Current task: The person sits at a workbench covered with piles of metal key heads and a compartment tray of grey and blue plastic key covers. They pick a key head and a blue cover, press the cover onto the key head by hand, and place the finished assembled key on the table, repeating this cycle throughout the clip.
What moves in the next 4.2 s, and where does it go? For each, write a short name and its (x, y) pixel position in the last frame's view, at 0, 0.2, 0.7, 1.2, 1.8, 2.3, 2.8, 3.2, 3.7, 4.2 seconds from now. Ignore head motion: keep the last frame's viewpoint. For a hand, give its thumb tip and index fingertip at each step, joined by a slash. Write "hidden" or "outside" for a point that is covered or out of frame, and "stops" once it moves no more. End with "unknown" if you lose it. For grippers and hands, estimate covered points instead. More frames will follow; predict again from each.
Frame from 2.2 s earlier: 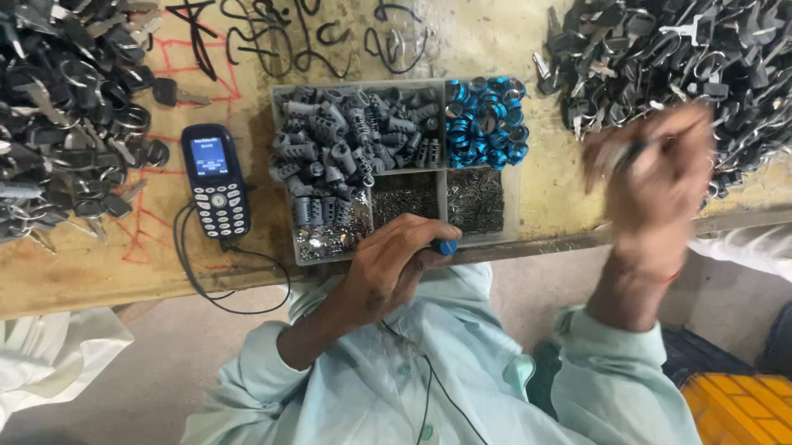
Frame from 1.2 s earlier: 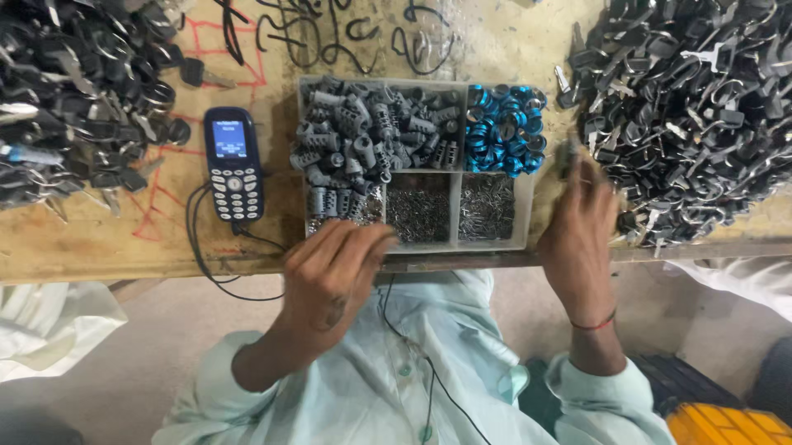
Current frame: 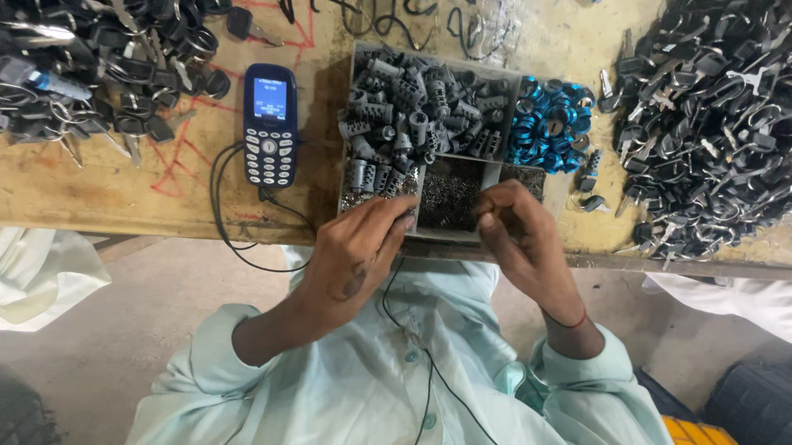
left hand: (403, 227)/(409, 208) (397, 222)/(409, 200) (447, 246)/(462, 224) (441, 266)/(459, 229) (424, 226)/(429, 220) (431, 227)/(433, 222) stops
right hand: (478, 215)/(477, 211) (477, 215)/(481, 212) (474, 235)/(476, 229) (469, 239)/(481, 225) (477, 232)/(465, 213) (460, 232)/(460, 214) (475, 214)/(480, 199) (459, 225)/(474, 218) (472, 217)/(478, 209) (462, 227)/(472, 221)

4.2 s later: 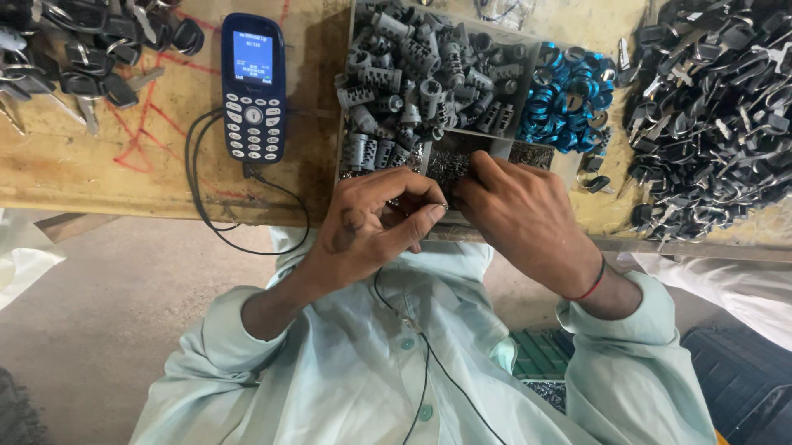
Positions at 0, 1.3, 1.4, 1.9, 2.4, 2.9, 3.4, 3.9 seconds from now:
grey slotted lock cylinder: hidden hidden hidden hidden hidden hidden (495, 94) (489, 222)
left hand: (439, 212)/(441, 207) (462, 215)/(469, 207) (464, 218)/(469, 212) (470, 222)/(476, 213) (469, 234)/(467, 221) (462, 226)/(462, 224) (463, 226)/(465, 223) (469, 231)/(466, 226)
right hand: (464, 208)/(474, 201) (484, 214)/(490, 207) (483, 215)/(489, 208) (493, 211)/(503, 216) (482, 215)/(484, 221) (499, 98)/(482, 75) (501, 116)/(516, 94) (491, 220)/(497, 200)

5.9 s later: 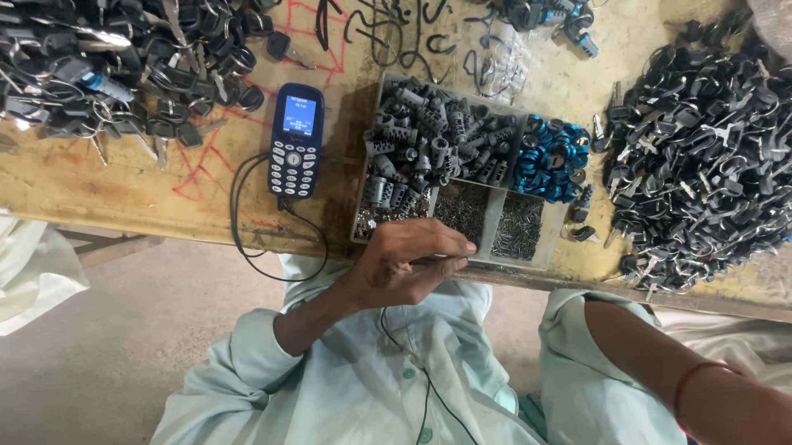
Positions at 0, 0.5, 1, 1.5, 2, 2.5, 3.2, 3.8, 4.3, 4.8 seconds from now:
shiny blue cap: hidden hidden hidden hidden hidden hidden (569, 185) (553, 239) (495, 265) (498, 272)
left hand: (459, 263)/(464, 255) (452, 265)/(460, 254) (450, 259)/(457, 249) (465, 252)/(479, 244) (462, 259)/(481, 247) (459, 262)/(482, 253) (460, 264)/(484, 255) (457, 266)/(486, 256) (479, 282)/(489, 270) (485, 295)/(507, 272)

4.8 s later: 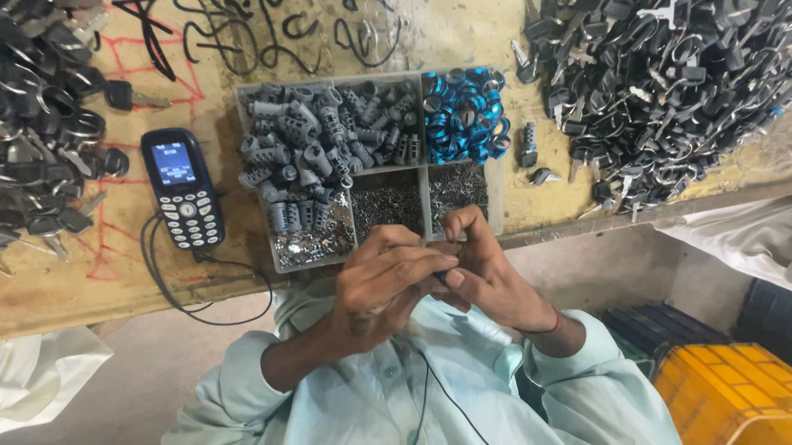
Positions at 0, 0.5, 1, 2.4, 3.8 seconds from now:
grey lock cylinder with blue cap: (530, 138) (530, 138) (434, 198) hidden hidden
pair of black-headed keys on a ring: (536, 169) (538, 173) (476, 229) hidden hidden
shiny blue cap: (444, 256) (440, 272) (436, 265) hidden hidden
left hand: (438, 282)/(446, 257) (442, 277)/(443, 256) (436, 268)/(435, 244) (336, 262)/(337, 237) (395, 254)/(401, 238)
right hand: (449, 280)/(451, 243) (543, 187)/(558, 171) (488, 250)/(521, 233) (424, 229)/(418, 215) (429, 246)/(422, 242)

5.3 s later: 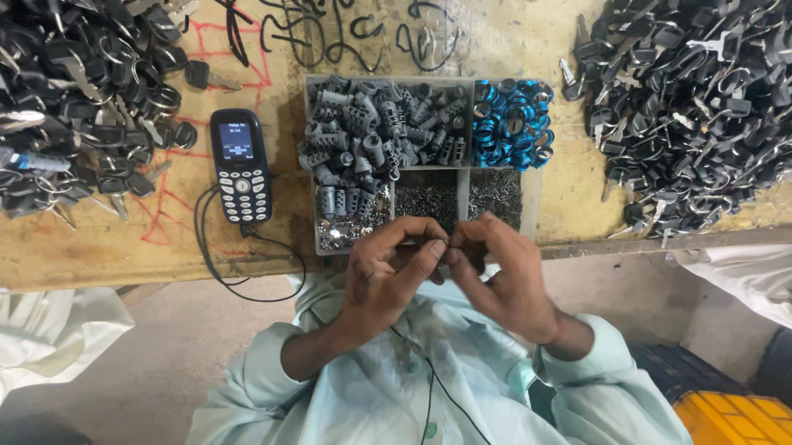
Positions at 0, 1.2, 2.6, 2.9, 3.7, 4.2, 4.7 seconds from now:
grey slotted lock cylinder: hidden hidden (450, 256) (448, 258) (462, 253) (470, 250) hidden
shiny blue cap: hidden hidden hidden hidden (538, 173) (484, 253) hidden
left hand: (438, 247)/(443, 240) (426, 263)/(431, 256) (439, 271)/(427, 268) (440, 268)/(432, 259) (446, 260)/(451, 252) (457, 270)/(455, 263) (461, 270)/(478, 239)
right hand: (463, 250)/(468, 235) (461, 220)/(458, 202) (480, 262)/(449, 251) (475, 262)/(453, 251) (551, 174)/(549, 169) (504, 258)/(490, 242) (471, 258)/(477, 230)

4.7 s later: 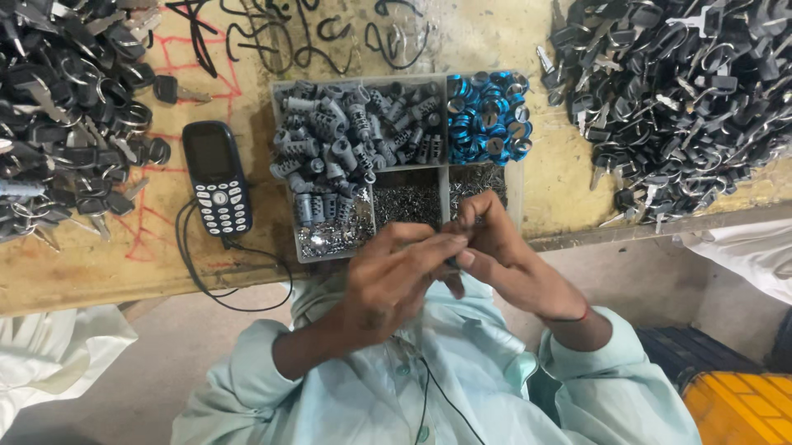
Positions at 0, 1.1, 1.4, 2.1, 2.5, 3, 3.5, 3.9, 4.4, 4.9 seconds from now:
grey slotted lock cylinder: hidden (416, 239) (421, 240) hidden hidden hidden hidden (544, 150) stops
shiny blue cap: hidden (430, 240) (435, 241) (439, 248) (443, 270) (447, 297) (505, 220) (552, 158) stops
pair of black-headed keys on a ring: (548, 72) (548, 72) (551, 67) (476, 243) hidden hidden hidden (559, 180) stops
left hand: (445, 269)/(457, 239) (422, 245)/(431, 225) (426, 248)/(435, 226) (424, 252)/(436, 229) (419, 287)/(433, 269) (428, 307)/(433, 296) (377, 260)/(375, 239) (352, 262)/(355, 239) (366, 251)/(365, 235) (396, 247)/(395, 233)
right hand: (457, 256)/(461, 228) (629, 77)/(633, 56) (549, 84)/(556, 62) (482, 248)/(469, 217) (482, 284)/(450, 232) (480, 304)/(453, 258) (557, 191)/(571, 155) (435, 232)/(436, 221) (420, 227)/(425, 216) (413, 229)/(421, 213)

